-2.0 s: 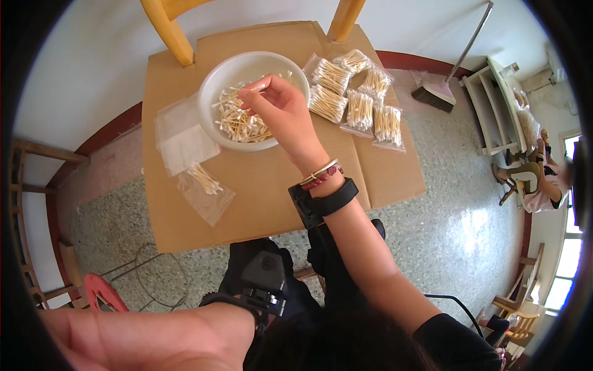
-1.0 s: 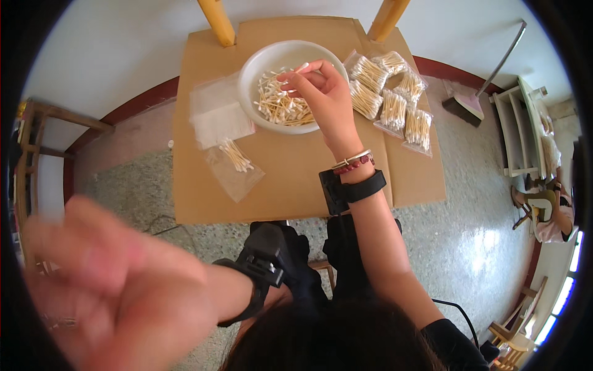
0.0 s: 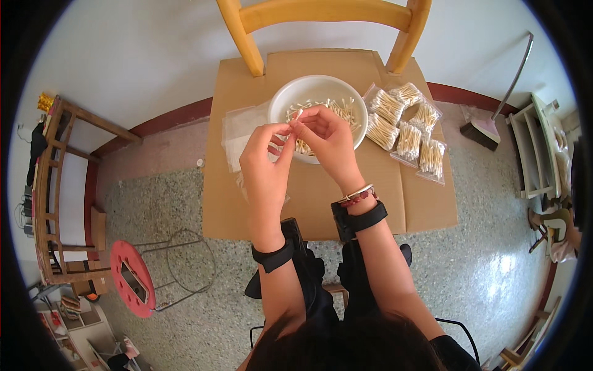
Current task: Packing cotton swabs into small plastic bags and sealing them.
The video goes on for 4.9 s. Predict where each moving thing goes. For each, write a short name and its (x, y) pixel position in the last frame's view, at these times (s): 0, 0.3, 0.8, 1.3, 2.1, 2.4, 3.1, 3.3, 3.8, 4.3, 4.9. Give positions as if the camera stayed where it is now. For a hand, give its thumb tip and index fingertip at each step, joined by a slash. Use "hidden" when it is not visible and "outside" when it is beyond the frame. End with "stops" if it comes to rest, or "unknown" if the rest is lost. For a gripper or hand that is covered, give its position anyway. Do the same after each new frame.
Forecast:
partly filled clear plastic bag: (246, 185) (246, 185) (246, 185) (264, 183) (275, 167) (278, 166) (277, 170) (278, 170) (278, 176) (279, 171) (272, 162)
wooden cotton swab: (294, 121) (282, 123) (286, 122) (286, 131) (273, 140) (278, 132) (268, 146) (269, 151) hidden hidden hidden
left hand: (291, 136)/(285, 126) (286, 129)/(280, 121) (283, 130)/(275, 127) (280, 207)/(271, 193) (266, 156)/(266, 143) (269, 155)/(270, 139) (267, 147)/(264, 127) (266, 146)/(263, 123) (265, 144)/(260, 120) (264, 143)/(259, 119) (260, 149)/(259, 135)
right hand: (296, 124)/(298, 118) (285, 128)/(285, 118) (298, 117)/(296, 118) (302, 116)/(303, 107) (279, 135)/(277, 121) (281, 132)/(278, 117) (276, 146)/(275, 134) (276, 150)/(277, 141) (274, 161)/(278, 158) (271, 173)/(276, 157) (321, 136)/(313, 129)

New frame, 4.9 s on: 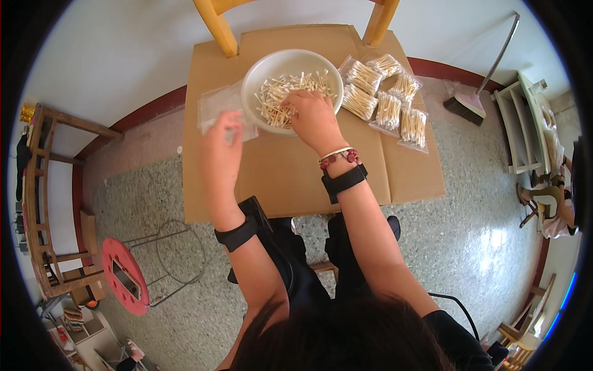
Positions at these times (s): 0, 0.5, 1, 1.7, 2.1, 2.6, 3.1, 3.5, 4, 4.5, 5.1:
partly filled clear plastic bag: (238, 132) (256, 141) (249, 143) (249, 143) (249, 143) (249, 143) (249, 143) (249, 143) (249, 143) (254, 142) (232, 133)
wooden cotton swab: hidden hidden (298, 94) (298, 79) (287, 79) (306, 76) (278, 85) (283, 83) (313, 78) (298, 92) (245, 122)
left hand: (234, 126)/(232, 113) (259, 146)/(255, 133) (256, 131)/(254, 127) (295, 91)/(291, 81) (286, 84)/(282, 78) (282, 90)/(273, 77) (278, 89)/(273, 84) (278, 88)/(273, 82) (267, 130)/(252, 126) (261, 165)/(253, 156) (235, 135)/(236, 131)
right hand: (297, 109)/(287, 104) (301, 103)/(293, 97) (304, 101)/(296, 89) (303, 86)/(301, 82) (303, 83)/(300, 75) (308, 78)/(304, 78) (289, 90)/(296, 80) (294, 85)/(293, 80) (314, 77)/(316, 71) (298, 87)/(303, 72) (254, 116)/(255, 109)

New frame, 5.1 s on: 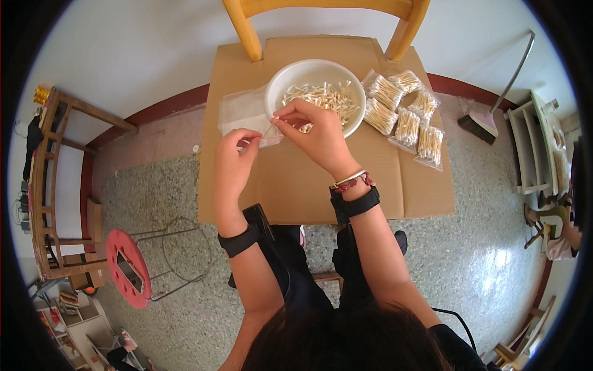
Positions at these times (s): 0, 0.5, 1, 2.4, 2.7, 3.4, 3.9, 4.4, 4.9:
partly filled clear plastic bag: (260, 139) (246, 140) (244, 144) (273, 151) (281, 151) stops
wooden cotton swab: (270, 128) (256, 131) (252, 139) hidden hidden hidden hidden hidden hidden
wooden cotton swab: hidden hidden hidden hidden (302, 97) (276, 99) (289, 99) (286, 98) (289, 102)
left hand: (256, 140)/(258, 136) (246, 136)/(247, 125) (246, 130)/(242, 114) (267, 137)/(265, 131) (281, 126)/(276, 114) (280, 101)/(275, 92) (285, 104)/(274, 91) (291, 106)/(285, 98) (287, 108)/(279, 99)
right hand: (279, 124)/(280, 116) (264, 126)/(264, 117) (262, 139)/(262, 133) (304, 117)/(302, 115) (299, 102)/(301, 101) (294, 99)/(295, 94) (299, 97)/(297, 98) (293, 103)/(297, 97) (305, 99)/(304, 86)

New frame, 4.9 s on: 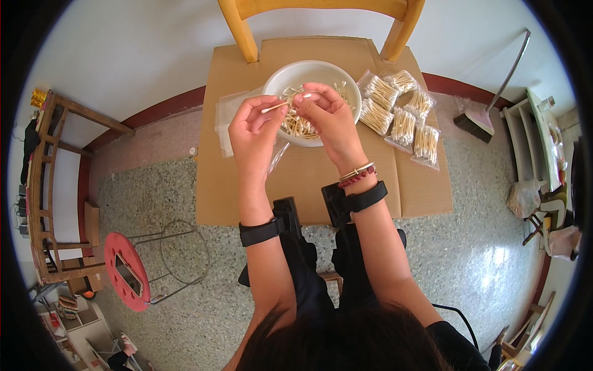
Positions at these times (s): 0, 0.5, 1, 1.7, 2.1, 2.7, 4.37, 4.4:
partly filled clear plastic bag: (277, 153) (266, 141) (260, 139) (260, 146) (258, 149) (250, 139) (296, 152) (296, 152)
wooden cotton swab: (285, 103) (302, 101) (274, 122) (257, 134) (255, 142) hidden hidden hidden
left hand: (284, 108)/(276, 100) (275, 159)/(267, 155) (257, 144)/(257, 145) (254, 134)/(258, 134) (252, 132)/(259, 131) (236, 125)/(239, 123) (303, 108)/(298, 100) (303, 108)/(297, 100)
right hand: (301, 99)/(300, 87) (299, 99)/(312, 81) (276, 116)/(280, 109) (265, 132)/(265, 125) (261, 143)/(264, 135) (274, 124)/(275, 118) (311, 109)/(309, 99) (311, 107)/(310, 99)

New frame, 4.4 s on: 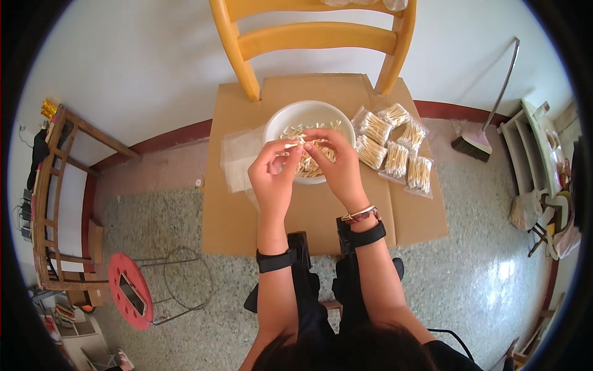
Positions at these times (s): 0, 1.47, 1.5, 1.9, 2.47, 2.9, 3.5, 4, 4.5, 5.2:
partly filled clear plastic bag: (254, 198) (254, 198) (254, 198) (254, 198) (254, 198) (266, 188) (268, 187) (263, 180) (263, 181) (257, 185)
wooden cotton swab: (296, 145) (295, 147) (295, 147) (300, 144) (305, 146) (312, 135) (308, 139) (272, 169) (262, 171) hidden
left hand: (300, 149)/(295, 142) (292, 151)/(287, 143) (292, 151)/(285, 142) (290, 157)/(280, 149) (268, 150)/(269, 147) (275, 215)/(264, 203) (270, 205)/(267, 202) (260, 179)/(261, 179) (254, 173)/(255, 174) (255, 170)/(258, 171)
right hand: (308, 147)/(307, 140) (305, 147)/(302, 143) (305, 147)/(303, 143) (303, 148)/(309, 148) (295, 151)/(295, 147) (303, 142)/(310, 134) (300, 147)/(303, 138) (277, 162)/(277, 156) (273, 161)/(274, 153) (268, 186)/(270, 178)

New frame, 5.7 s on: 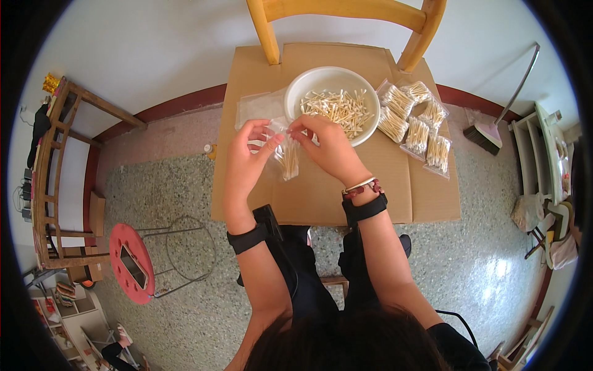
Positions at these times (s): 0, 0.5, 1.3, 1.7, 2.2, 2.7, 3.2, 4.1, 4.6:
partly filled clear plastic bag: (286, 153) (276, 143) (275, 147) (275, 142) (271, 148) (281, 146) (269, 136) (282, 171) (282, 171)
left hand: (278, 132)/(272, 130) (271, 133)/(272, 136) (267, 131)/(268, 134) (267, 128)/(264, 136) (273, 134)/(265, 142) (282, 143)/(273, 127) (262, 132)/(256, 129) (299, 128)/(296, 121) (333, 114)/(330, 107)
right hand: (296, 137)/(295, 133) (289, 142)/(289, 130) (284, 163)/(287, 141) (285, 156)/(290, 137) (288, 153)/(291, 136) (300, 144)/(302, 129) (310, 129)/(311, 116) (332, 113)/(337, 109) (334, 114)/(338, 102)

